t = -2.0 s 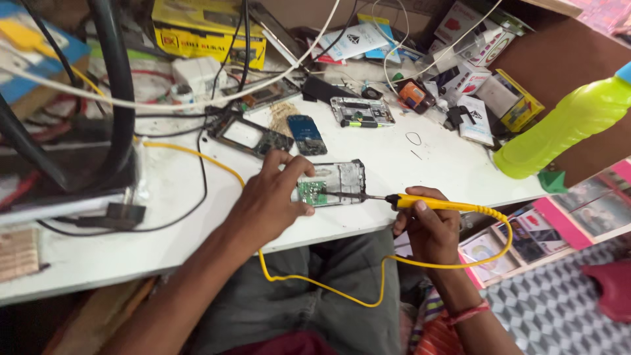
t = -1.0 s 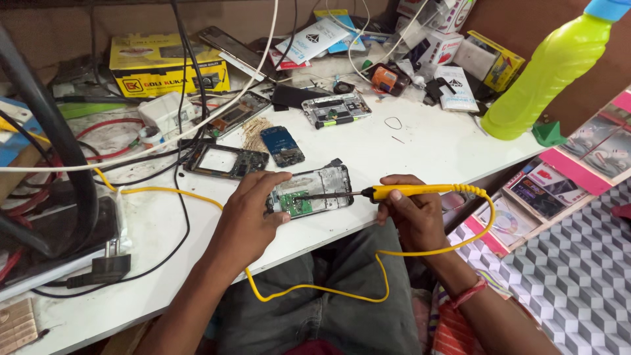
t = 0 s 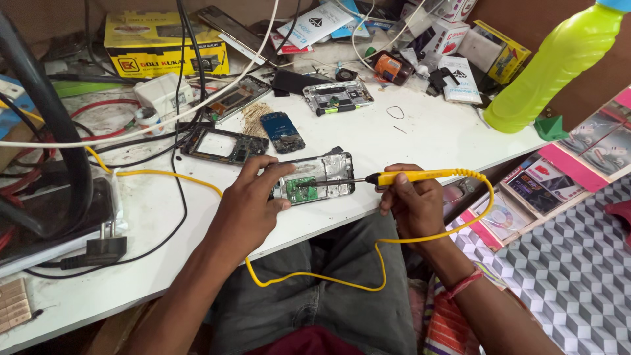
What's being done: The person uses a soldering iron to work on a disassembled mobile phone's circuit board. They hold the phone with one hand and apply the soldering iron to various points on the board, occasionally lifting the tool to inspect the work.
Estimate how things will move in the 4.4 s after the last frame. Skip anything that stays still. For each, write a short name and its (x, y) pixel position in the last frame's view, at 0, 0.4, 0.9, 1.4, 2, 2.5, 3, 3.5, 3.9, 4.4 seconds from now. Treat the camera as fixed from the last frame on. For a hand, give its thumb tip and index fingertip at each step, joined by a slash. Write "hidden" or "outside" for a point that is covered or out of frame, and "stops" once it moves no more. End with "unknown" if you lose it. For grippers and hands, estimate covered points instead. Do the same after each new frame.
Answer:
yellow soldering iron: (402, 177) (407, 176) (405, 177) (404, 177) (403, 178) (402, 184) (403, 186) stops
right hand: (402, 175)/(387, 171) (409, 174)/(393, 170) (406, 174)/(391, 170) (403, 175)/(391, 170) (402, 177)/(390, 171) (394, 189)/(389, 176) (393, 190)/(389, 177) (394, 195)/(393, 181) stops

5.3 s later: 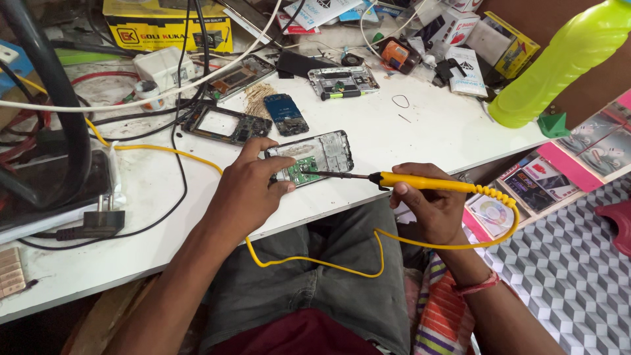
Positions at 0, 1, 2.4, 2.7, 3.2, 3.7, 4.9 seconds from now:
right hand: (399, 187)/(397, 171) (398, 187)/(396, 171) (408, 176)/(403, 164) (403, 180)/(399, 167) stops

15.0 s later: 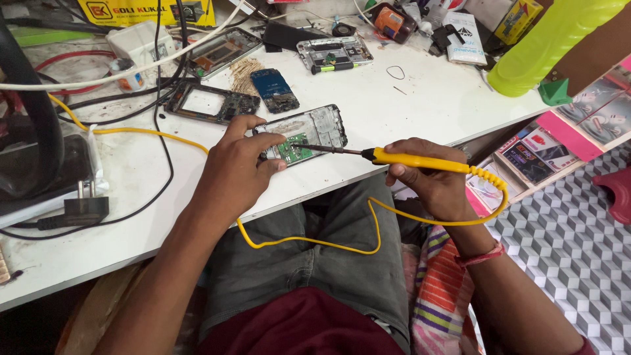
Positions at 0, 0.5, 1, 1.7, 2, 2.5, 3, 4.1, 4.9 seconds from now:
yellow soldering iron: (402, 159) (403, 160) (402, 159) (402, 156) (407, 153) (408, 149) (415, 145) (416, 145) (399, 155)
left hand: (285, 166)/(282, 140) (285, 166)/(281, 139) (285, 166)/(282, 139) (285, 166)/(281, 139) (285, 164)/(282, 139) (284, 164)/(280, 138) (283, 165)/(282, 138) (282, 162)/(281, 136) (272, 156)/(281, 135)
right hand: (392, 168)/(387, 150) (394, 168)/(388, 151) (392, 168)/(388, 149) (393, 164)/(390, 148) (398, 158)/(395, 143) (400, 153)/(396, 139) (418, 144)/(406, 133) (421, 138)/(407, 136) (391, 155)/(385, 147)

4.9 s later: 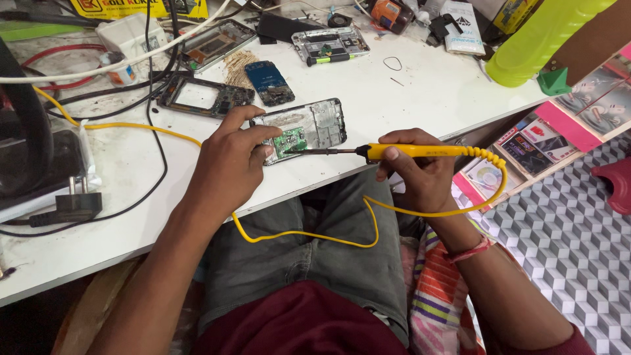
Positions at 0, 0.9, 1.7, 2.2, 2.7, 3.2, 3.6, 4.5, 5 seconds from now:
yellow soldering iron: (396, 151) (392, 167) (396, 166) stops
right hand: (388, 151)/(382, 143) (369, 159)/(379, 166) (376, 160)/(383, 161) (376, 162)/(382, 159) (376, 162)/(383, 157) (384, 157)/(389, 157) (381, 159)/(385, 156) stops

